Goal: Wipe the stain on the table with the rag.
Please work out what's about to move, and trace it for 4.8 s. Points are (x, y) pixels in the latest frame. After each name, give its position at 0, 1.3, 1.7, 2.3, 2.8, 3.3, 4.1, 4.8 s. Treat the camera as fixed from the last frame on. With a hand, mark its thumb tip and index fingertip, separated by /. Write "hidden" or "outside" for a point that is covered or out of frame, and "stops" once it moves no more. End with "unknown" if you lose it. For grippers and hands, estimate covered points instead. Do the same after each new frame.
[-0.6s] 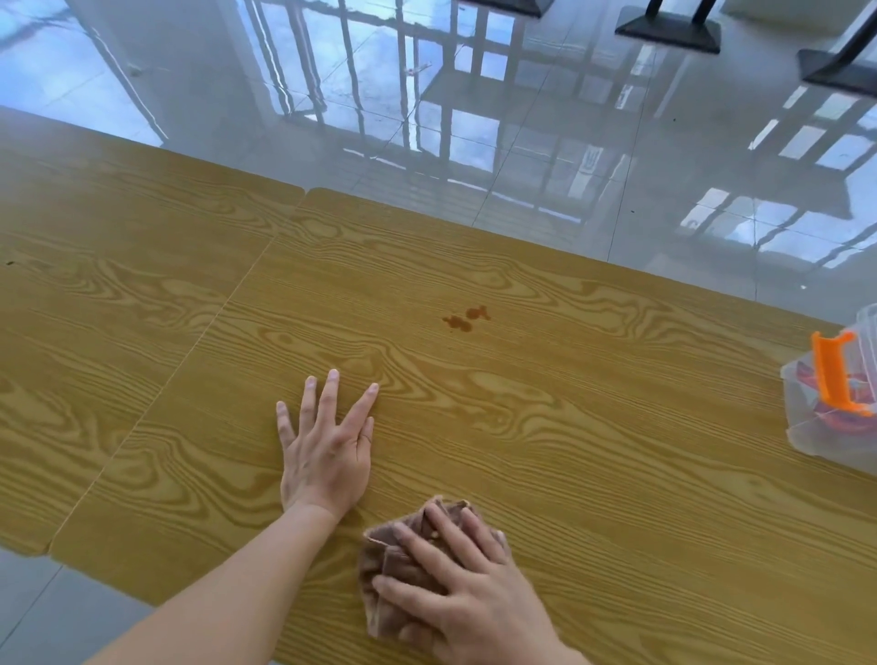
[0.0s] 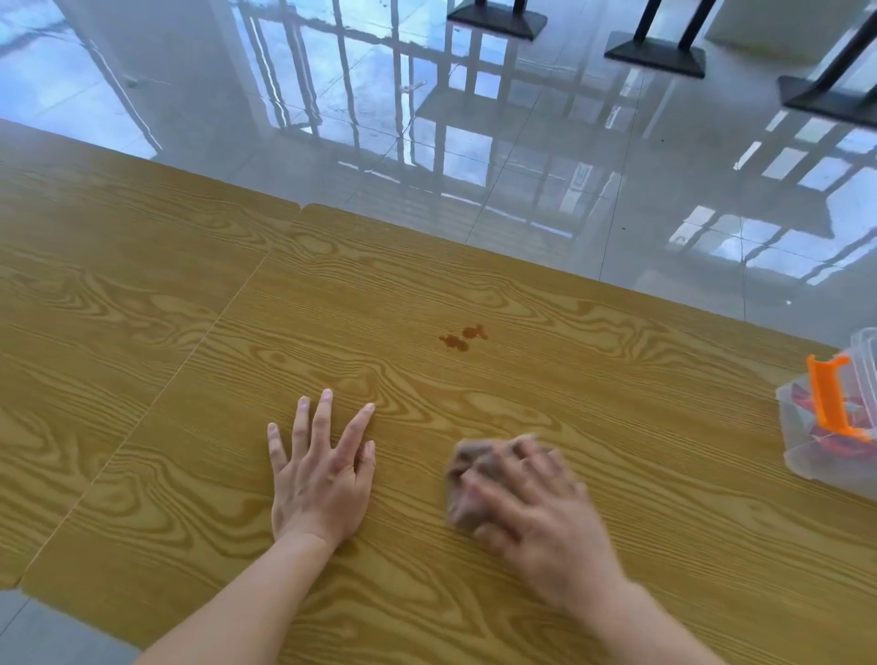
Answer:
brown rag: (500, 485) (526, 342) (526, 352) (437, 397) (437, 374) (430, 370) (651, 376) (640, 471)
left hand: (368, 443)/(369, 405) (378, 408)/(365, 365) (372, 404)/(364, 365) (363, 404)/(364, 369) (361, 403)/(363, 372) (360, 405)/(361, 376) (418, 411)/(417, 370) (483, 426)/(475, 383)
right hand: (481, 531)/(471, 477) (497, 347)/(506, 319) (502, 357)/(514, 328) (414, 428)/(412, 388) (419, 399)/(414, 362) (410, 397)/(405, 362) (630, 377)/(643, 350) (674, 430)/(684, 400)

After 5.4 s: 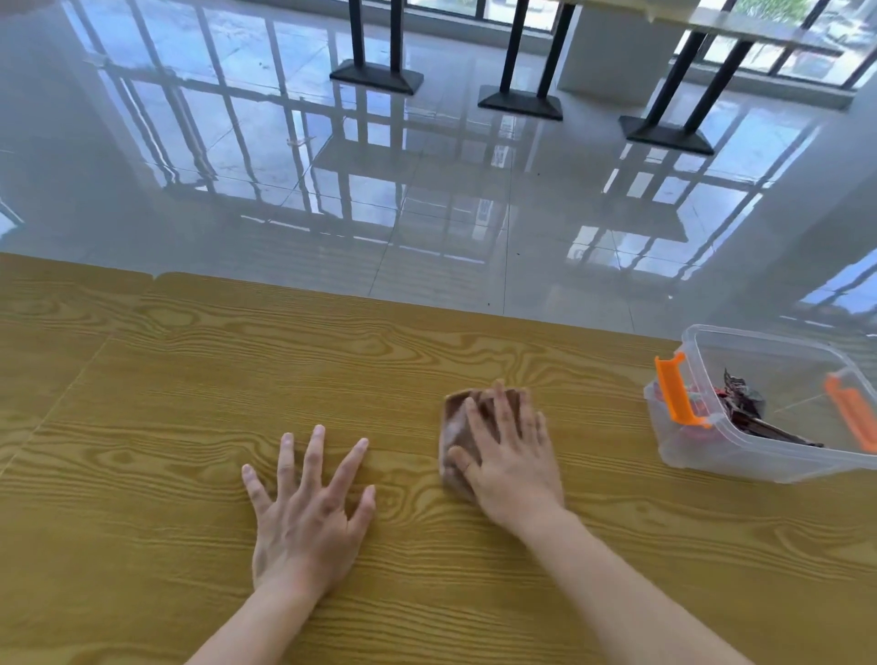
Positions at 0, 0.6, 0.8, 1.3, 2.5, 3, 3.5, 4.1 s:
brown rag: (485, 441) (414, 536) (486, 424) (238, 561) (265, 461) (180, 463) (151, 400) (149, 388)
left hand: (372, 490)/(361, 442) (343, 492)/(344, 446) (208, 517)/(214, 465) (175, 520)/(188, 478) (122, 526)/(147, 475) (179, 493)/(170, 427) (151, 423)/(143, 370) (146, 414)/(141, 352)
right hand: (454, 448)/(474, 397) (392, 572)/(388, 506) (461, 426)/(482, 384) (205, 604)/(220, 523) (266, 483)/(286, 403) (219, 465)/(191, 430) (188, 400)/(163, 365) (176, 395)/(166, 349)

